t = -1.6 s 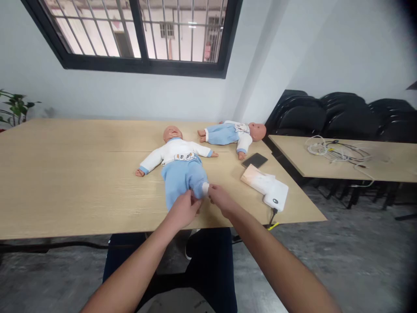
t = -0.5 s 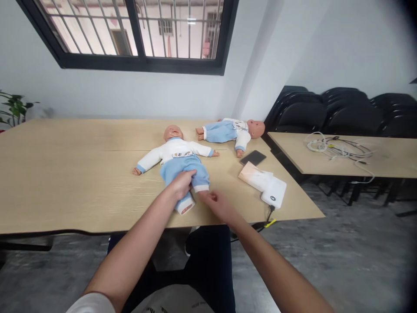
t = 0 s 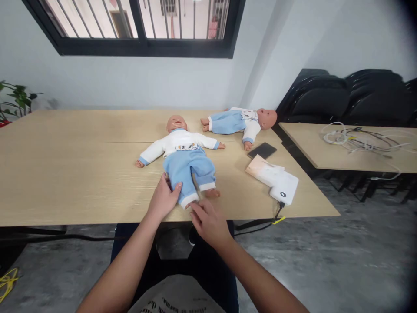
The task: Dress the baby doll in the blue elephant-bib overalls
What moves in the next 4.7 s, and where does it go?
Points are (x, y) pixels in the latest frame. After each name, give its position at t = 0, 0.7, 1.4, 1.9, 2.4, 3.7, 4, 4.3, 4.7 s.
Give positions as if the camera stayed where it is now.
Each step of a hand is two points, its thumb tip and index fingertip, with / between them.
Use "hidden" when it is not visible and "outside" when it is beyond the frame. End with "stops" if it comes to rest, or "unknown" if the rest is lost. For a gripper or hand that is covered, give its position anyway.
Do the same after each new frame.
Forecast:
blue elephant-bib overalls: (190, 170) (189, 167) (188, 174) (187, 174) (184, 168) (183, 166) (183, 165) (180, 160) (181, 167)
left hand: (180, 183)/(169, 172) (179, 177)/(174, 171) (166, 166)/(168, 163) (166, 163)/(165, 160) (167, 152)/(169, 148) (165, 164)/(168, 156) (171, 160)/(171, 152) (168, 150)/(166, 143) unknown
right hand: (195, 211)/(191, 205) (187, 199)/(189, 190) (168, 226)/(162, 220) (204, 155)/(203, 153) (200, 144)/(198, 146) (196, 159)/(193, 152) (194, 154)/(192, 149) (196, 147)/(196, 142) (197, 148)/(194, 145)

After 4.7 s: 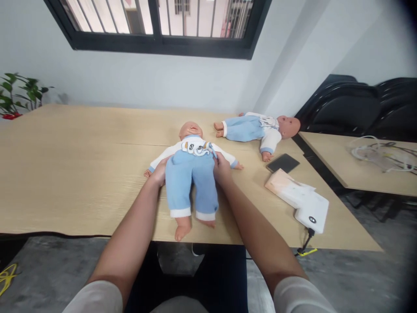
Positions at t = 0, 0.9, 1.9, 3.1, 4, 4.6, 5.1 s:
blue elephant-bib overalls: (192, 177) (195, 181) (195, 194) (195, 184) (192, 188) (194, 192) (191, 194)
right hand: (212, 156)/(208, 153) (216, 162)/(211, 156) (206, 181)/(204, 181) (189, 153)/(188, 150) (182, 179)/(184, 182) (184, 172)/(185, 161) (184, 168)/(189, 174)

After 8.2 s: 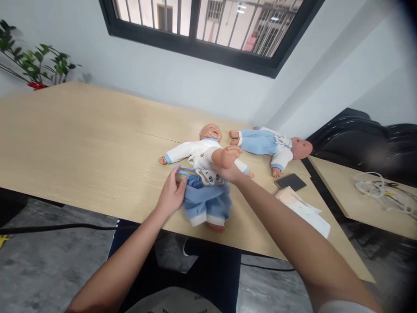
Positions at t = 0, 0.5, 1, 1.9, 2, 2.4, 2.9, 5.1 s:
blue elephant-bib overalls: (207, 199) (207, 201) (204, 202) (191, 196) (190, 195) (192, 193) (191, 194) (207, 181)
left hand: (185, 181)/(181, 168) (200, 203)/(193, 204) (185, 178)/(188, 176) (176, 159)/(178, 158) (179, 154)/(182, 152) (173, 177)/(174, 169) (180, 200)/(179, 196) (199, 180)/(195, 181)

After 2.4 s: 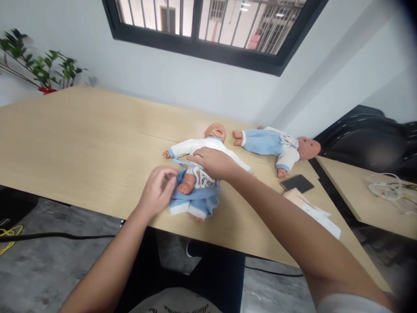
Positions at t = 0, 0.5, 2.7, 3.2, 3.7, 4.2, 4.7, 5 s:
baby doll in white shirt: (207, 163) (206, 163) (213, 160) (215, 170) (213, 170) (214, 177) (216, 179) (219, 181)
blue elephant-bib overalls: (195, 195) (194, 195) (210, 182) (212, 185) (212, 189) (215, 195) (218, 200) (221, 203)
left hand: (176, 178)/(176, 170) (182, 201)/(182, 197) (202, 181)/(198, 182) (199, 163)/(196, 163) (210, 194)/(188, 169) (193, 204)/(188, 185) (204, 179)/(200, 174) (207, 194)/(203, 195)
right hand: (200, 163)/(188, 159) (198, 163)/(191, 162) (202, 212)/(202, 214) (198, 232)/(198, 226) (232, 175)/(232, 177) (248, 167)/(246, 167) (242, 168)/(240, 175) (244, 174)/(241, 177)

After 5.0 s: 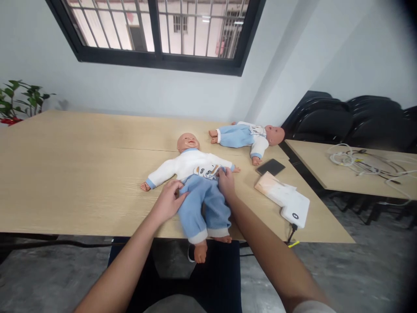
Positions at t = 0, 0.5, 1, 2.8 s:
left hand: (186, 192)/(183, 194) (184, 187)/(182, 187) (163, 179)/(166, 177) (170, 169)/(170, 170)
right hand: (220, 168)/(219, 171) (191, 173)/(189, 170) (192, 176)/(189, 174) (177, 169)/(172, 172)

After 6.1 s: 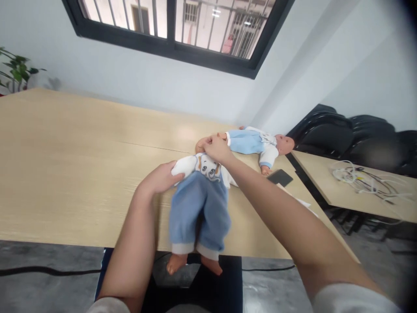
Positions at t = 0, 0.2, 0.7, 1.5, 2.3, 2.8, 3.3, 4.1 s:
baby doll in white shirt: (202, 184) (201, 185) (202, 188) (202, 189) (204, 186) (204, 187) (207, 188) (209, 189)
blue elephant-bib overalls: (200, 205) (198, 207) (202, 210) (198, 216) (202, 210) (202, 210) (205, 211) (211, 214)
left hand: (184, 175)/(187, 167) (179, 176)/(183, 168) (208, 164)/(216, 161) (207, 177)/(211, 177) (219, 173)/(224, 176) (219, 170)/(222, 168) (228, 180)/(220, 175) (222, 181)/(215, 176)
right hand: (204, 143)/(205, 147) (230, 165)/(228, 171) (236, 183)/(241, 182) (256, 178)/(241, 169) (220, 178)/(213, 167) (229, 177)/(225, 173) (230, 172)/(226, 177) (231, 168)/(229, 176)

